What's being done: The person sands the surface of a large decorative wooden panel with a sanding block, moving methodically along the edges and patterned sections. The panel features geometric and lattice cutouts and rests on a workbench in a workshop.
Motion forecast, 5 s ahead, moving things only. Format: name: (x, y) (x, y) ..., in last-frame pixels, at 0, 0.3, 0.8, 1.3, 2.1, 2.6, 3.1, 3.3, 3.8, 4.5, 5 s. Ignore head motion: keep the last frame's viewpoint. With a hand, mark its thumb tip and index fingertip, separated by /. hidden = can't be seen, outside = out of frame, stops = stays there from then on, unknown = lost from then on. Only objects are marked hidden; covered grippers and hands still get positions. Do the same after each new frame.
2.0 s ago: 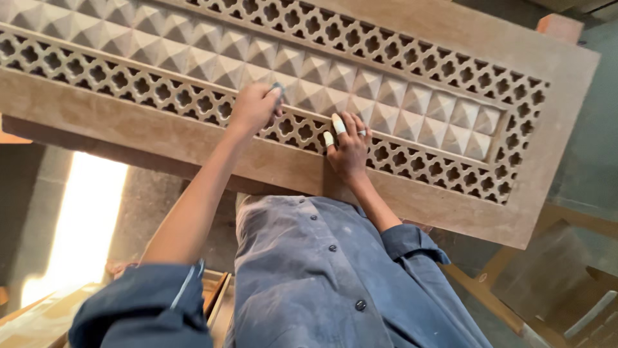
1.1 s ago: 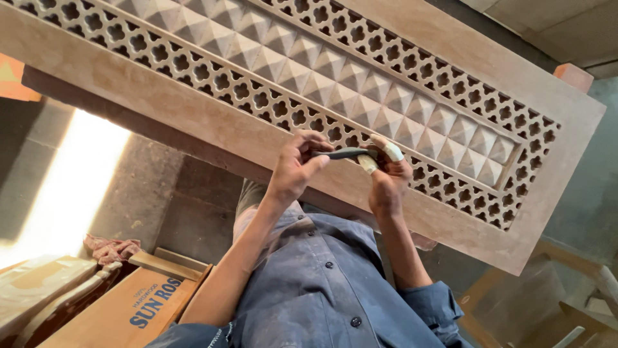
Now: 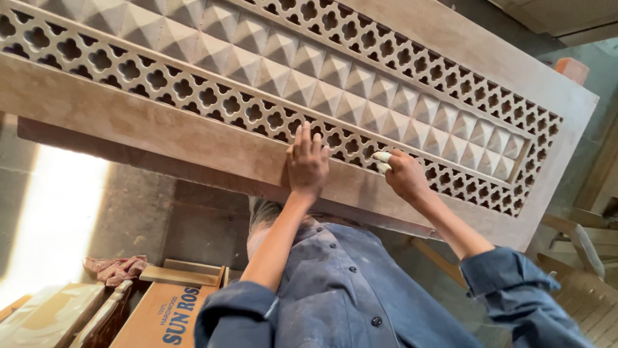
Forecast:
folded blue-gray sandpaper: (383, 160) (383, 156) (384, 154) (378, 156) (381, 169) (390, 168) (391, 171) (390, 172) (396, 166) (395, 162) (402, 158)
left hand: (328, 145)/(318, 133) (331, 147)/(320, 132) (331, 146)/(319, 130) (334, 147)/(320, 130) (331, 144)/(318, 128) (331, 146)/(317, 132) (332, 145)/(318, 130) (332, 145)/(318, 130) (332, 147)/(318, 131) (355, 157)/(348, 137) (358, 156)/(351, 136)
right hand: (387, 166)/(378, 156) (395, 168)/(391, 165) (397, 166)/(391, 161) (383, 166)/(382, 163) (398, 182)/(384, 176) (395, 184)/(392, 180) (403, 182)/(392, 174) (411, 180)/(402, 177) (410, 174)/(400, 162) (406, 169)/(402, 168) (410, 164)/(402, 166)

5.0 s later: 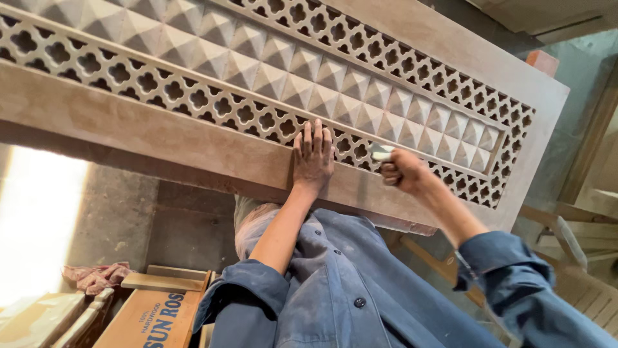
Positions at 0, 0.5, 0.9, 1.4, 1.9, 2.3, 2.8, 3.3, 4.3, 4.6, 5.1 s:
folded blue-gray sandpaper: (378, 151) (359, 156) (358, 156) (360, 154) (360, 156) (371, 152) (362, 152) (362, 155) (343, 152) (342, 153) (347, 146)
left hand: (333, 150)/(324, 129) (333, 149)/(325, 127) (333, 148)/(325, 126) (333, 149)/(325, 127) (334, 147)/(325, 125) (334, 148)/(326, 125) (336, 149)/(326, 127) (336, 147)/(327, 125) (328, 150)/(325, 127) (321, 142)/(314, 123) (309, 142)/(306, 127)
right hand: (386, 156)/(378, 159) (362, 159)/(362, 158) (360, 160)/(362, 169) (362, 158)/(363, 163) (364, 170)/(361, 165) (387, 156)/(386, 152) (369, 158)/(366, 149) (372, 168)/(369, 166) (355, 160)/(350, 152) (352, 164)/(350, 165) (350, 148)/(343, 136)

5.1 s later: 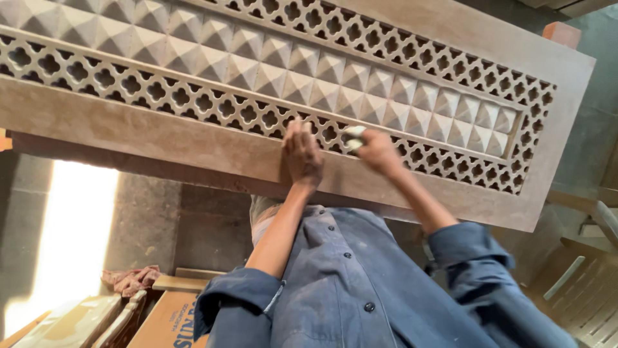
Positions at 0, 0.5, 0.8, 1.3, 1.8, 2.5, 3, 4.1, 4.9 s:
folded blue-gray sandpaper: (350, 138) (330, 137) (329, 137) (310, 133) (308, 142) (296, 132) (309, 124) (294, 142) hidden
left hand: (311, 138)/(307, 122) (305, 137)/(294, 122) (305, 138)/(293, 122) (287, 137)/(279, 125) (280, 132)/(277, 124) (265, 126)/(262, 117) (264, 125)/(261, 117) (292, 136)/(294, 146) (282, 118)/(281, 115)
right hand: (353, 141)/(345, 129) (335, 150)/(335, 152) (335, 151)/(334, 150) (318, 140)/(316, 142) (314, 150)/(314, 145) (303, 144)/(305, 146) (307, 128)/(307, 119) (347, 185)/(346, 162) (387, 174)/(390, 165)

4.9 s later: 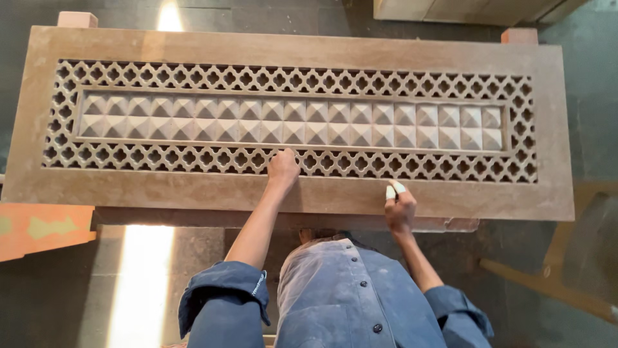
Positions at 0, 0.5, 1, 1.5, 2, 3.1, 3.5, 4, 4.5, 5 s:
folded blue-gray sandpaper: hidden hidden hidden hidden (290, 156) (361, 164) hidden hidden hidden hidden
left hand: (290, 160)/(289, 159) (285, 157)/(286, 158) (287, 157)/(286, 157) (287, 155)/(287, 156) (289, 161)/(283, 159) (353, 164)/(351, 161) (365, 158)/(366, 160) (370, 168)/(367, 171) (370, 173)/(368, 175) (371, 179)/(368, 180)
right hand: (390, 187)/(391, 178) (382, 182)/(385, 174) (383, 183)/(386, 176) (384, 184)/(388, 177) (391, 187)/(392, 177) (407, 182)/(408, 170) (406, 181)/(408, 168) (406, 179)/(408, 166) (424, 170)/(424, 157) (417, 167)/(420, 148)

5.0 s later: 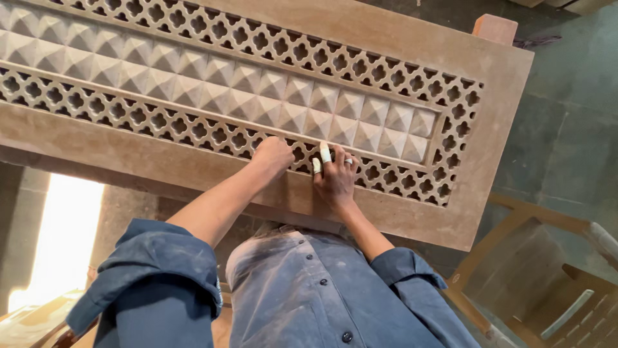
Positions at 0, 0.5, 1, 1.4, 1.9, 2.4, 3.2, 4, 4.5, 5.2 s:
folded blue-gray sandpaper: hidden (265, 146) (271, 154) (275, 160) (281, 167) (280, 155) (279, 131) (278, 153) (274, 153) (269, 153)
left hand: (277, 161)/(276, 161) (261, 149)/(259, 149) (278, 155)/(276, 153) (282, 142)/(281, 144) (279, 151)/(281, 153) (282, 153)/(280, 154) (282, 136)/(278, 137) (272, 154)/(266, 155) (275, 150)/(274, 149) (268, 158)/(264, 144)

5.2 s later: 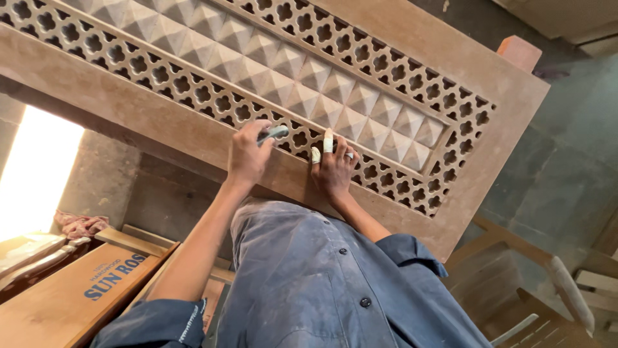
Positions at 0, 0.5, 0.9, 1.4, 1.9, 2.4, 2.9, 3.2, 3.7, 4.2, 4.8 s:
folded blue-gray sandpaper: (273, 133) (271, 142) (271, 146) (287, 138) (287, 136) (281, 143) (275, 146) (279, 134) (285, 142) (280, 139) (273, 135)
left hand: (272, 138)/(270, 123) (271, 147)/(255, 121) (287, 151)/(289, 152) (286, 140)/(282, 137) (278, 135)/(274, 127) (289, 136)/(285, 136) (281, 143)/(276, 143) (283, 133)/(278, 135) (277, 142)/(281, 135) (275, 135)/(278, 131) (281, 129)/(283, 137)
right hand: (316, 150)/(331, 131) (300, 145)/(301, 124) (295, 147)/(293, 129) (322, 146)/(327, 125) (321, 145)/(326, 124) (312, 142)/(308, 123) (293, 139)/(283, 119) (315, 136)/(315, 117) (314, 140)/(315, 122) stops

